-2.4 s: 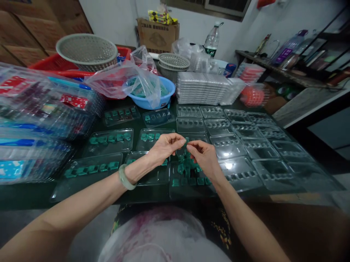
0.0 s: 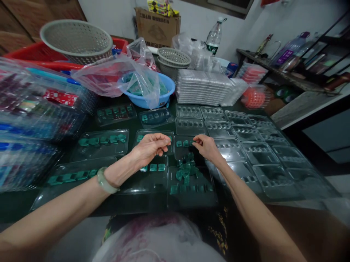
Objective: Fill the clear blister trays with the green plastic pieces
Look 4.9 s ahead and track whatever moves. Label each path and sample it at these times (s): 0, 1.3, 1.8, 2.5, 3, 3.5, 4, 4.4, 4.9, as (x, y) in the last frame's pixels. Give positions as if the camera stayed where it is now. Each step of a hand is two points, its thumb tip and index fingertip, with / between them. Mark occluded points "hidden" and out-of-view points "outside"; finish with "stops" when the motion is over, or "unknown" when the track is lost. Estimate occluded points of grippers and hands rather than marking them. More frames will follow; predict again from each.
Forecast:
green plastic piece: hidden hidden (193, 155) (198, 143) stops
green plastic piece: hidden hidden hidden hidden hidden (197, 152) (203, 157) (214, 141) (204, 143)
left hand: (172, 142)/(171, 142) (186, 156)/(187, 158) (200, 151)/(192, 155) (181, 154)/(181, 156) (192, 156)/(194, 153) (199, 152)/(196, 153) (206, 160)/(201, 163) (199, 156)/(196, 161) (173, 151)/(172, 153)
right hand: (195, 143)/(193, 141) (200, 145)/(197, 135) (198, 163)/(195, 156) (202, 143)/(199, 142) (205, 144)/(201, 136) (199, 159)/(199, 148) (207, 161)/(206, 155) (215, 146)/(214, 142) (207, 143)/(205, 141)

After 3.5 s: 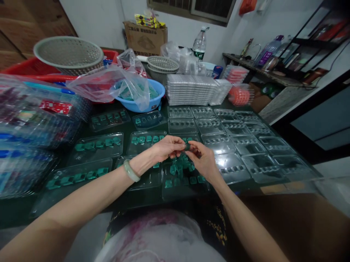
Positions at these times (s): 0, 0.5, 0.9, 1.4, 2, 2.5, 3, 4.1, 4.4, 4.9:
green plastic piece: (186, 147) (191, 150) (203, 136) (196, 140) (195, 140) (195, 140) (195, 140) (195, 140) hidden hidden
green plastic piece: hidden hidden hidden hidden hidden (190, 156) (177, 149) (153, 127) (156, 122) (145, 120)
left hand: (188, 146)/(186, 148) (194, 152)/(190, 156) (187, 149)/(185, 154) (165, 147)/(164, 150) (186, 163)/(191, 158) (190, 153)/(189, 157) (179, 142)/(176, 150) (150, 124)/(153, 128) (154, 125)/(154, 126) (151, 134)/(147, 133)
right hand: (189, 152)/(188, 143) (195, 153)/(194, 148) (203, 140)/(202, 137) (197, 139)/(196, 138) (200, 148)/(199, 147) (191, 162)/(190, 156) (180, 153)/(179, 147) (155, 129)/(155, 127) (157, 121)/(158, 120) (147, 120)/(144, 118)

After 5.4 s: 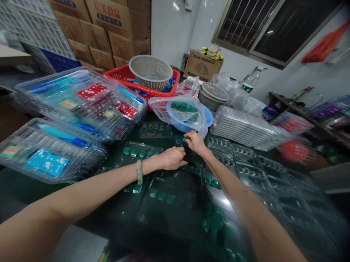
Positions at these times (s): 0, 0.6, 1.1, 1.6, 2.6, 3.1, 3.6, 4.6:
left hand: (187, 163)/(184, 159) (187, 163)/(184, 159) (187, 160)/(182, 157) (184, 159)/(181, 156) (186, 158)/(182, 155) (190, 150)/(188, 150) (206, 185)/(207, 185) (221, 186)/(219, 188)

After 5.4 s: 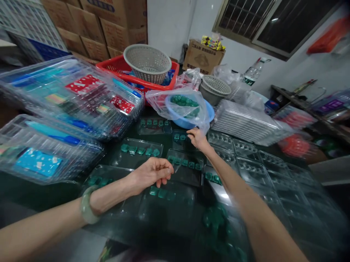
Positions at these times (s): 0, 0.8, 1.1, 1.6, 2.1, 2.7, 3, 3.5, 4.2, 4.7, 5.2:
green plastic piece: hidden hidden hidden hidden (214, 181) (196, 137) (195, 137) (196, 138) (199, 135) (204, 142) (204, 142)
left hand: (175, 171)/(174, 174) (184, 172)/(183, 173) (212, 200)/(217, 200) (229, 205)/(227, 200) (217, 179)/(210, 183) (185, 162)/(182, 164) (186, 163)/(184, 165) (187, 161)/(184, 164) (191, 154)/(193, 154) (222, 201)/(226, 203) (226, 197)/(227, 200)
right hand: (189, 135)/(186, 133) (192, 139)/(187, 135) (219, 159)/(213, 152) (245, 212)/(241, 201) (216, 184)/(213, 180) (196, 136)/(196, 136) (195, 138)/(194, 136) (198, 138)/(196, 137) (201, 139)/(198, 139) (240, 194)/(235, 189) (230, 208)/(228, 209)

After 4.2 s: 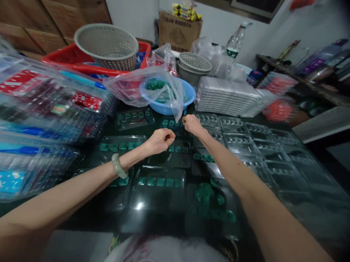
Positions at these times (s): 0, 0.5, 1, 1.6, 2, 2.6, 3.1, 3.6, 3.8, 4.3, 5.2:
green plastic piece: hidden hidden (216, 186) (217, 180) (210, 180) (209, 182) (206, 194) (199, 206) (199, 206) (204, 195) (201, 188)
left hand: (174, 141)/(176, 141) (208, 178)/(213, 179) (210, 174)/(213, 176) (219, 183)/(216, 177) (209, 181)/(209, 179) (206, 183)/(207, 186) (203, 193)/(204, 195) (196, 204)/(195, 208) (195, 204)/(195, 208) (206, 196)/(203, 192) (201, 195)/(208, 189)
right hand: (185, 125)/(183, 125) (224, 168)/(220, 165) (217, 183)/(217, 184) (222, 182)/(219, 179) (216, 184)/(217, 182) (213, 190)/(211, 180) (210, 203)/(210, 194) (203, 216)/(210, 211) (201, 211)/(204, 201) (207, 200)/(205, 195) (204, 194)/(203, 198)

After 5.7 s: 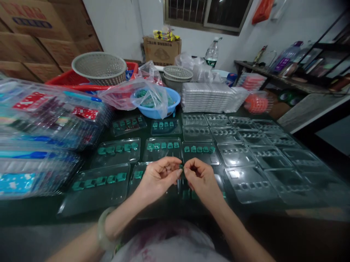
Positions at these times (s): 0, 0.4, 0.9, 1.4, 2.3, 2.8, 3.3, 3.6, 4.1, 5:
green plastic piece: (182, 167) (168, 169) (173, 170) (175, 169) (211, 177) hidden hidden hidden hidden hidden
green plastic piece: hidden hidden hidden hidden hidden (210, 176) (211, 173) (199, 167) (191, 170) (184, 171)
left hand: (181, 169)/(182, 163) (168, 173)/(171, 165) (172, 172)/(177, 165) (173, 173)/(178, 166) (185, 169)/(184, 171) (196, 169)/(195, 172) (204, 174)/(200, 174) (201, 169)/(195, 169) (189, 172)/(194, 170) (187, 170)/(188, 174)
right hand: (185, 167)/(186, 171) (173, 170)/(172, 173) (177, 168)/(177, 172) (184, 169)/(182, 170) (215, 177)/(211, 176) (215, 178)/(207, 173) (211, 177)/(210, 170) (201, 170)/(201, 170) (196, 171)/(194, 173) (190, 177)/(186, 167)

